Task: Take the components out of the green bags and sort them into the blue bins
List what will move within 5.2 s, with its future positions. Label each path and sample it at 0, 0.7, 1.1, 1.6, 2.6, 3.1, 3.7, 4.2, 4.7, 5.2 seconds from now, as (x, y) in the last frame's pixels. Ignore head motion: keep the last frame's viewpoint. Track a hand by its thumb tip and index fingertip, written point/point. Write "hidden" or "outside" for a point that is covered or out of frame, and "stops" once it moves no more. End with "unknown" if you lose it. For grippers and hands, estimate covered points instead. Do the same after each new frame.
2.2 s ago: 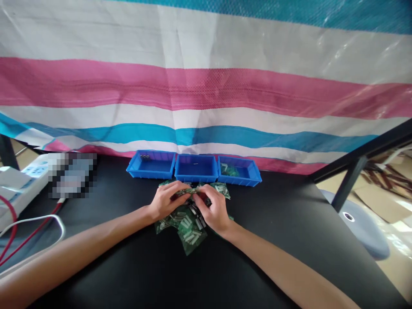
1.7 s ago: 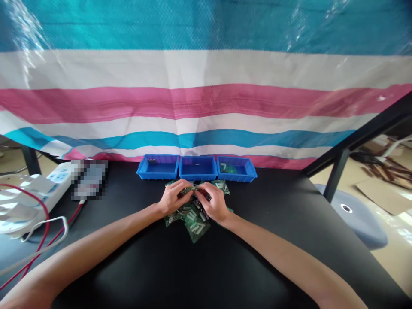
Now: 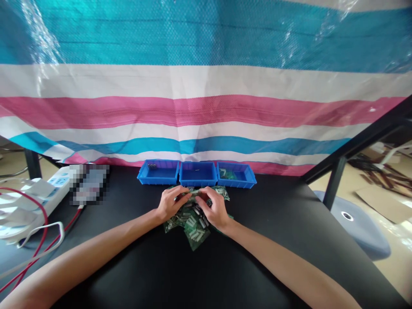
small green bag: (194, 193) (194, 193) (195, 192) (196, 193) (226, 173) stops
small green bag: (196, 235) (196, 235) (196, 235) (196, 235) (196, 235) (196, 235) (196, 235) (197, 229) (198, 224) (198, 226)
left hand: (190, 195)/(189, 194) (190, 195)/(185, 201) (188, 193)/(182, 202) (189, 194)/(182, 201) (188, 190)/(187, 191) (180, 183)/(179, 172) (184, 206)/(189, 184) (190, 231)/(192, 196) (191, 226)/(191, 193) (194, 211)/(197, 202)
right hand: (198, 197)/(197, 196) (200, 195)/(198, 194) (200, 194)/(201, 199) (200, 193)/(198, 195) (224, 173)/(223, 169) (219, 180)/(215, 180) (211, 206)/(207, 186) (204, 228)/(202, 197) (204, 214)/(203, 193) (210, 199)/(206, 197)

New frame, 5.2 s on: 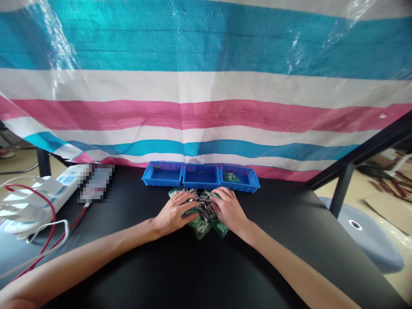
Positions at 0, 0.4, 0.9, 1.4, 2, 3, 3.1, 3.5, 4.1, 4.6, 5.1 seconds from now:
left hand: (197, 214)/(200, 205) (202, 206)/(203, 206) (196, 191)/(198, 189) (196, 192)/(199, 188) (196, 193)/(197, 189) (193, 191)/(194, 192) stops
right hand: (213, 203)/(209, 200) (212, 191)/(208, 192) (204, 192)/(201, 194) (204, 194)/(204, 201) (200, 198)/(201, 205) (201, 199)/(202, 206) (200, 200)/(202, 206) (199, 201)/(201, 208) (197, 201)/(198, 206) (199, 199)/(195, 196) (197, 200)/(195, 198)

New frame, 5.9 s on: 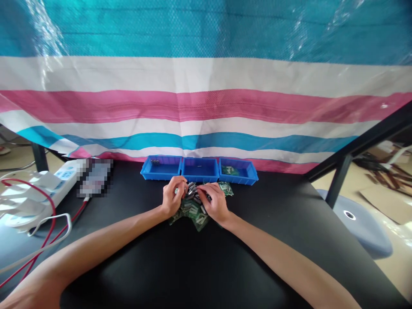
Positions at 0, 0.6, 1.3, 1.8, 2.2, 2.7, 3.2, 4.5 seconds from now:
right hand: (199, 189)/(195, 189) (200, 190)/(196, 182) stops

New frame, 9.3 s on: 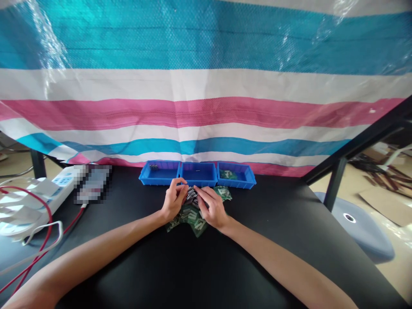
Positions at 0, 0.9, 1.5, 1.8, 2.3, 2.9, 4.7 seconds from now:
small dark cylindrical component: (191, 188) (192, 193) (179, 184) (180, 185) (186, 186) hidden hidden
left hand: (187, 186)/(186, 184) (189, 190)/(187, 190) (185, 184)/(183, 185) (185, 185)/(182, 185) (190, 188)/(192, 187) (192, 199)/(191, 196) (196, 198)/(196, 199)
right hand: (199, 197)/(192, 186) (198, 199)/(188, 192) (202, 193)/(194, 189) (201, 193)/(195, 190) (197, 197)/(194, 194) (200, 190)/(197, 192) unknown

